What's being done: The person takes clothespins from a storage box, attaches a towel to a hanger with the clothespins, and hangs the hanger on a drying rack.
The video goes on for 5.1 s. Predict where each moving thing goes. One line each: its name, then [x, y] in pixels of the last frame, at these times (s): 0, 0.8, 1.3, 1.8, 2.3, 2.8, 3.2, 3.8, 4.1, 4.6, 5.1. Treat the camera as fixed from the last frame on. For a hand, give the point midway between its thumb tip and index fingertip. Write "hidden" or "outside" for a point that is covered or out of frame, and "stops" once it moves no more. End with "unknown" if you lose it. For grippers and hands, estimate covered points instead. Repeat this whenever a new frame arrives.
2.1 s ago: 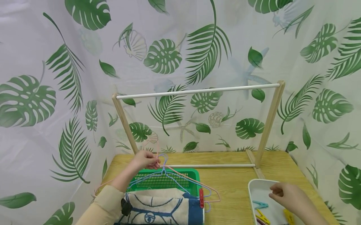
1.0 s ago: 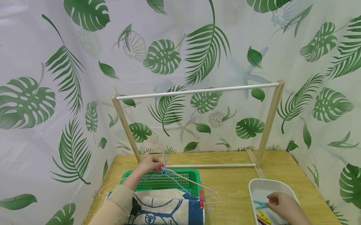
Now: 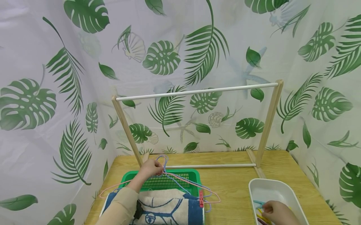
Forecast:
yellow clothespin: [261, 215] [261, 214] [261, 214] [261, 214] [260, 214] [260, 212] [260, 213] [260, 212] [261, 211] [260, 205] [258, 197]
left hand: [170, 165] [164, 162] [157, 161] [155, 163] [156, 166] stops
right hand: [261, 204] [260, 207] [260, 208] [260, 208] [259, 207] [258, 205] [257, 205] [257, 206] [256, 204] [257, 198] [255, 189]

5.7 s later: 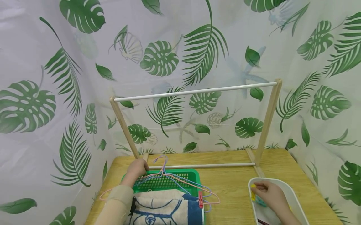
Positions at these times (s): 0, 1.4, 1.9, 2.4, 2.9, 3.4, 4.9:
yellow clothespin: [253, 189] [240, 183] [233, 181] [232, 181] [235, 183] [238, 184] [242, 183]
left hand: [156, 167] [156, 171] [156, 168] [157, 165] [155, 168] [155, 174] [149, 177]
right hand: [252, 179] [244, 173] [237, 172] [237, 173] [239, 174] [242, 175] [246, 174]

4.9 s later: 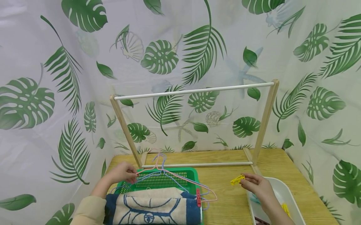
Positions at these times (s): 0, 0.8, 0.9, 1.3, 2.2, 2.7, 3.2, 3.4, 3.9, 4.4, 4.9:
pink wire hanger: [156, 167] [156, 163] [156, 163] [156, 161] [156, 153] [152, 138] [150, 125] [149, 122] [155, 113] [164, 103] [171, 93]
blue and cream Doraemon towel: [153, 209] [152, 209] [152, 209] [152, 207] [153, 201] [153, 195] [151, 189] [150, 188] [153, 184] [159, 179] [166, 172]
yellow clothespin: [237, 180] [239, 179] [239, 179] [240, 179] [240, 168] [238, 161] [237, 158] [238, 156] [239, 150] [240, 147] [242, 144]
red clothespin: [199, 198] [201, 200] [201, 200] [203, 198] [207, 187] [205, 160] [202, 148] [202, 146] [210, 143] [221, 140] [231, 133]
left hand: [147, 171] [147, 164] [146, 164] [145, 162] [142, 155] [139, 145] [135, 135] [134, 132] [138, 123] [144, 113] [150, 104]
right hand: [242, 171] [242, 171] [243, 171] [244, 171] [243, 161] [244, 154] [243, 151] [243, 149] [244, 144] [245, 142] [247, 137]

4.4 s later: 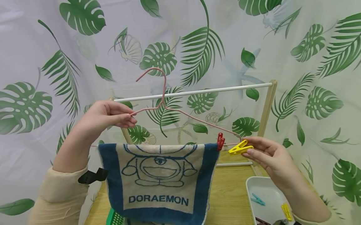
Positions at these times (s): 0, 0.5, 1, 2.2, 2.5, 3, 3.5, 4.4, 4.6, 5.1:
pink wire hanger: [163, 105] [170, 95] [170, 74] [212, 78] [215, 81] [220, 84] [222, 87] [225, 90] stops
blue and cream Doraemon towel: [159, 181] [166, 174] [182, 159] [211, 159] [212, 162] [215, 169] [215, 174] [229, 160] [230, 160] [229, 157]
yellow clothespin: [240, 148] [242, 144] [242, 139] [223, 128] [207, 130] [187, 135] [173, 136] [168, 137] stops
red clothespin: [221, 141] [230, 134] [245, 108] [280, 112] [282, 113] [288, 116] [287, 118] [287, 121] [286, 121] [283, 119]
left hand: [143, 115] [149, 106] [150, 95] [186, 96] [190, 99] [194, 101] [196, 104] [199, 105] stops
right hand: [245, 142] [246, 138] [247, 133] [229, 125] [216, 128] [196, 132] [183, 134] [177, 135] stops

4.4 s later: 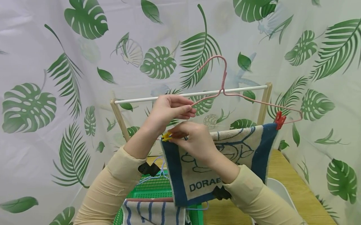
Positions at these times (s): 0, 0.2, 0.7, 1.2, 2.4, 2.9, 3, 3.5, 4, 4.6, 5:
pink wire hanger: [222, 92] [223, 92] [224, 93] [224, 94] [218, 97] [216, 100] [216, 100] [214, 100] [214, 101] [212, 99] [215, 95]
blue and cream Doraemon towel: [226, 158] [227, 158] [226, 155] [225, 156] [214, 166] [212, 167] [212, 167] [212, 166] [212, 167] [213, 167] [216, 167]
yellow clothespin: [168, 136] [168, 136] [167, 135] [166, 137] [163, 139] [161, 140] [161, 141] [160, 141] [161, 141] [161, 135] [163, 132]
red clothespin: [280, 121] [279, 121] [276, 119] [276, 119] [271, 122] hidden hidden hidden [268, 124] [269, 133] [272, 133]
left hand: [197, 106] [198, 107] [199, 107] [200, 107] [195, 110] [193, 112] [193, 112] [192, 112] [192, 112] [189, 112] [183, 114]
right hand: [176, 134] [177, 134] [176, 132] [175, 132] [210, 122] [244, 96] [248, 93] [253, 102] [252, 114] [255, 113] [258, 112]

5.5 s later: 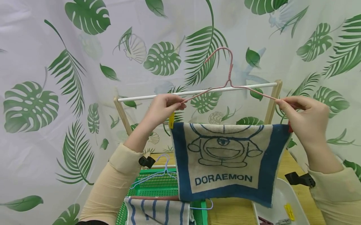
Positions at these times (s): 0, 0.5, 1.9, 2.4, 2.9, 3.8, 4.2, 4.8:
pink wire hanger: [229, 84] [239, 58] [224, 88] [224, 96] [223, 105] [219, 113] [218, 112] [223, 111]
blue and cream Doraemon towel: [226, 161] [228, 140] [223, 154] [219, 159] [219, 163] [214, 163] [214, 162] [218, 160]
yellow clothespin: [171, 121] [175, 99] hidden hidden hidden hidden hidden [187, 121]
red clothespin: [290, 128] hidden [276, 135] [270, 143] [267, 151] [257, 159] [257, 158] [261, 154]
left hand: [190, 104] [192, 81] [194, 99] [194, 104] [195, 111] [194, 116] [195, 116] [187, 120]
right hand: [277, 102] [288, 82] [264, 109] [260, 117] [258, 125] [251, 135] [251, 135] [257, 135]

